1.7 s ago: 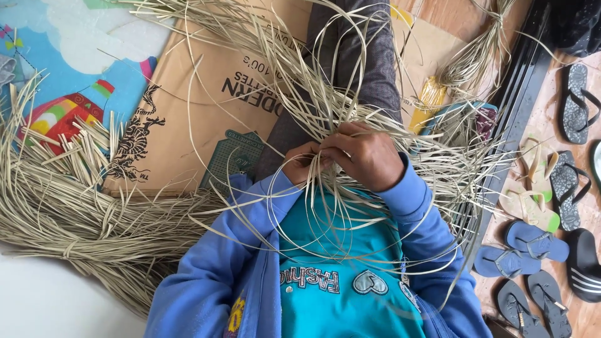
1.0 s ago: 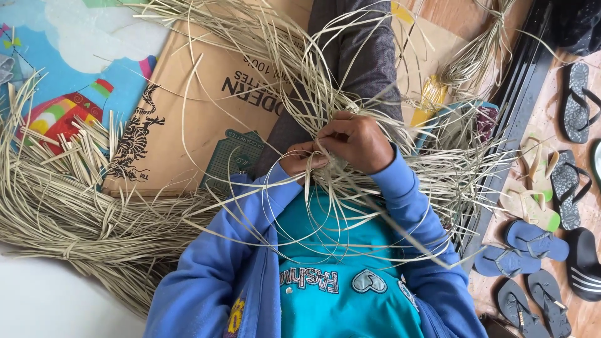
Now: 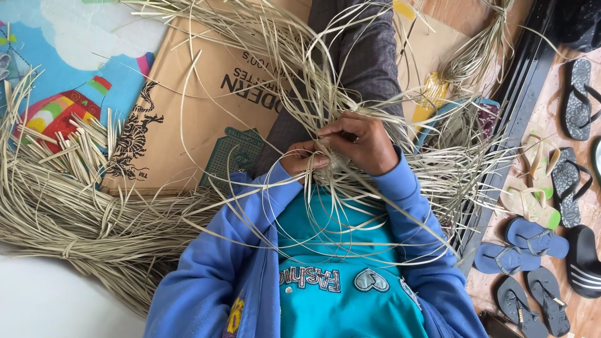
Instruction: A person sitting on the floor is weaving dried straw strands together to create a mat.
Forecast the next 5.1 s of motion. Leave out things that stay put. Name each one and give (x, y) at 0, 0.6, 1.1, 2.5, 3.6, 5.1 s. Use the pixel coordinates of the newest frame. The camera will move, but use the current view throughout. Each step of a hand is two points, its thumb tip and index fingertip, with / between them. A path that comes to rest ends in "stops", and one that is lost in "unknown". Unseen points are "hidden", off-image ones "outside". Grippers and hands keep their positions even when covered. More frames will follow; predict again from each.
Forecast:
partly woven straw mat with long loose strands: (332, 156) (344, 142) (351, 139) (367, 140) (357, 133) (370, 128)
left hand: (325, 161)/(323, 158) (323, 160)/(319, 158) (336, 153)/(330, 159) outside (341, 144)/(338, 140) (343, 138)/(344, 146)
right hand: (327, 140)/(323, 137) (343, 183)/(342, 181) (343, 185)/(341, 179) (365, 174)/(375, 168) (353, 169)/(360, 166) (348, 160)/(351, 151)

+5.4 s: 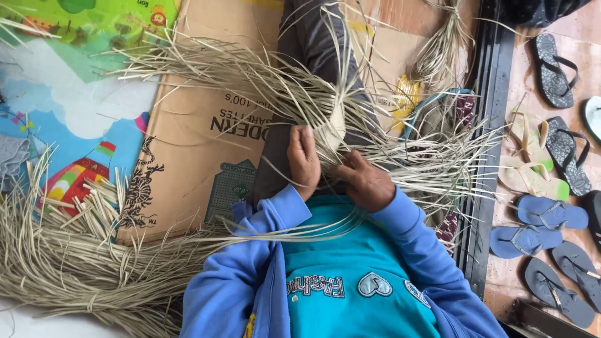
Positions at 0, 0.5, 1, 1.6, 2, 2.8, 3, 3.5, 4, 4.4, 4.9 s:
partly woven straw mat with long loose strands: (332, 131) (315, 124) (320, 135) (319, 121) (335, 142) (334, 122) (319, 115) (332, 130) (342, 127) (343, 135) (349, 141)
left hand: (306, 130)/(312, 135) (293, 135)/(295, 137) (300, 152)/(302, 150) (302, 135)/(309, 132) (310, 158)/(315, 149) (319, 125)/(318, 122) (304, 112)/(306, 115) (323, 138)/(322, 139) (335, 152)/(327, 144) (332, 149)/(326, 146) (336, 153)/(333, 156)
right hand: (349, 188)/(336, 175) (473, 213)/(468, 197) (417, 195)/(417, 172) (408, 260)/(422, 241) (329, 208)/(348, 167) (325, 163)/(335, 156) (360, 149)/(367, 149) (371, 167)/(374, 155) (340, 145)/(337, 141) (323, 198)/(321, 202) (329, 181)/(338, 142)

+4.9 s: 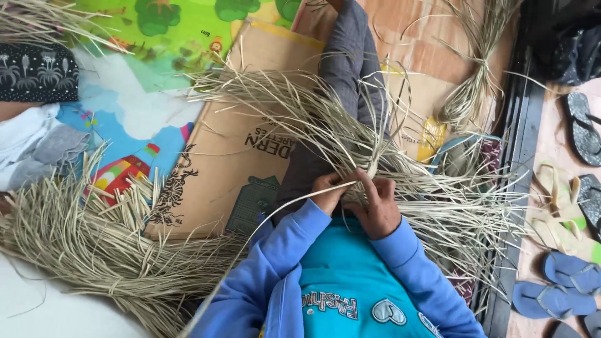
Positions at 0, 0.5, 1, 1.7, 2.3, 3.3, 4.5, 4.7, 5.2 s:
partly woven straw mat with long loose strands: (370, 167) (363, 166) (365, 168) (363, 170) (363, 168) (368, 162) (368, 155) stops
left hand: (356, 177)/(353, 179) (339, 179)/(336, 181) (346, 179)/(343, 179) (342, 183)/(344, 186) (348, 181)/(349, 184) (344, 179)/(344, 179) (346, 176)/(346, 173) (351, 178)/(348, 177) (347, 175)/(348, 170)
right hand: (346, 202)/(360, 167) (344, 191)/(353, 160) (347, 192)/(357, 171) (366, 178)/(364, 167) (359, 181)/(356, 176) (405, 180)/(409, 155) (359, 188)/(352, 176) (357, 178)/(352, 175) (356, 170)/(350, 168)

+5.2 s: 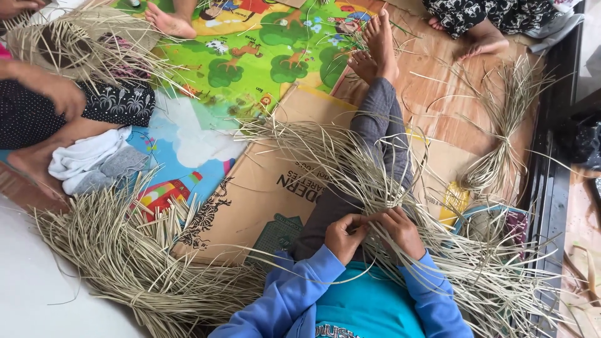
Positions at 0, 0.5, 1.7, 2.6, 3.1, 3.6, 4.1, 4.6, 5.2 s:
left hand: (367, 228)/(369, 223) (366, 229)/(368, 224) (369, 227)/(372, 225) (373, 225)/(373, 225) (368, 223)/(373, 222) (374, 225)/(375, 223) (375, 224)/(376, 225) (377, 224)/(378, 215) (370, 226)/(372, 224)
right hand: (375, 221)/(370, 219) (376, 231)/(373, 228) (382, 230)/(375, 230) (377, 215)/(371, 215) (379, 227)/(378, 225) (386, 227)/(379, 227) (387, 219)/(379, 222) (379, 212)/(376, 212) (382, 236)/(378, 235)

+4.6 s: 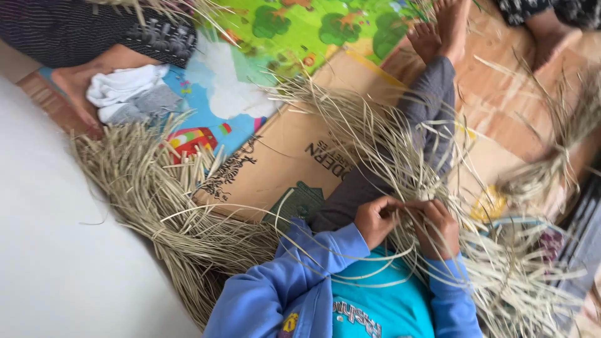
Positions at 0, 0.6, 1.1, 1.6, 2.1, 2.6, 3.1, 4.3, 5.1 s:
partly woven straw mat with long loose strands: (419, 195) (413, 206) (414, 209) (414, 206) (409, 206) (411, 206) (407, 206) (395, 217) (398, 224)
left hand: (402, 218)/(405, 209) (393, 218)/(395, 217) (391, 221)/(391, 223) (398, 222)/(397, 220) (387, 218)/(389, 217) (396, 223)/(394, 224) (387, 220)/(385, 224) (379, 231)/(379, 236) (374, 233)/(376, 235)
right hand: (410, 207)/(407, 205) (406, 231)/(402, 229) (408, 225)/(403, 224) (409, 216)/(401, 214) (403, 224)/(401, 223) (411, 215)/(403, 216) (403, 222)/(407, 221) (392, 226)/(388, 221) (388, 251)/(392, 245)

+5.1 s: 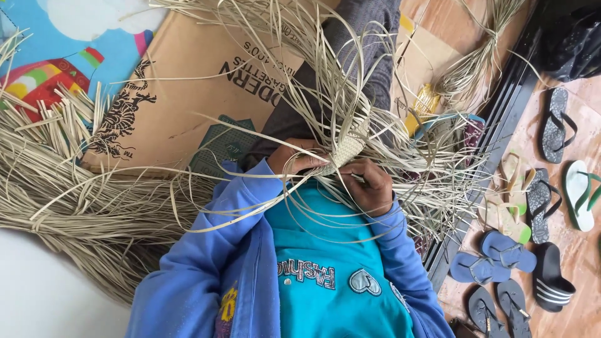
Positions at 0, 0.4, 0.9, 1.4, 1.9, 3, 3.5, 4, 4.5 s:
partly woven straw mat with long loose strands: (347, 146) (347, 146) (338, 143) (343, 139) (347, 131) (363, 135) (342, 123) (358, 128) (354, 127)
left hand: (322, 160)/(325, 161) (323, 157)/(328, 157) (315, 157)/(316, 157) (329, 162)/(325, 153) (331, 154)/(328, 149) (354, 136)/(346, 147) (328, 126)/(320, 130) (352, 130)/(341, 136) (319, 90)/(310, 96)
right hand: (339, 178)/(342, 171) (337, 171)/(344, 165) (325, 173)/(334, 169) (330, 170)/(337, 166) (337, 149)/(334, 144) (380, 171)/(376, 162) unknown

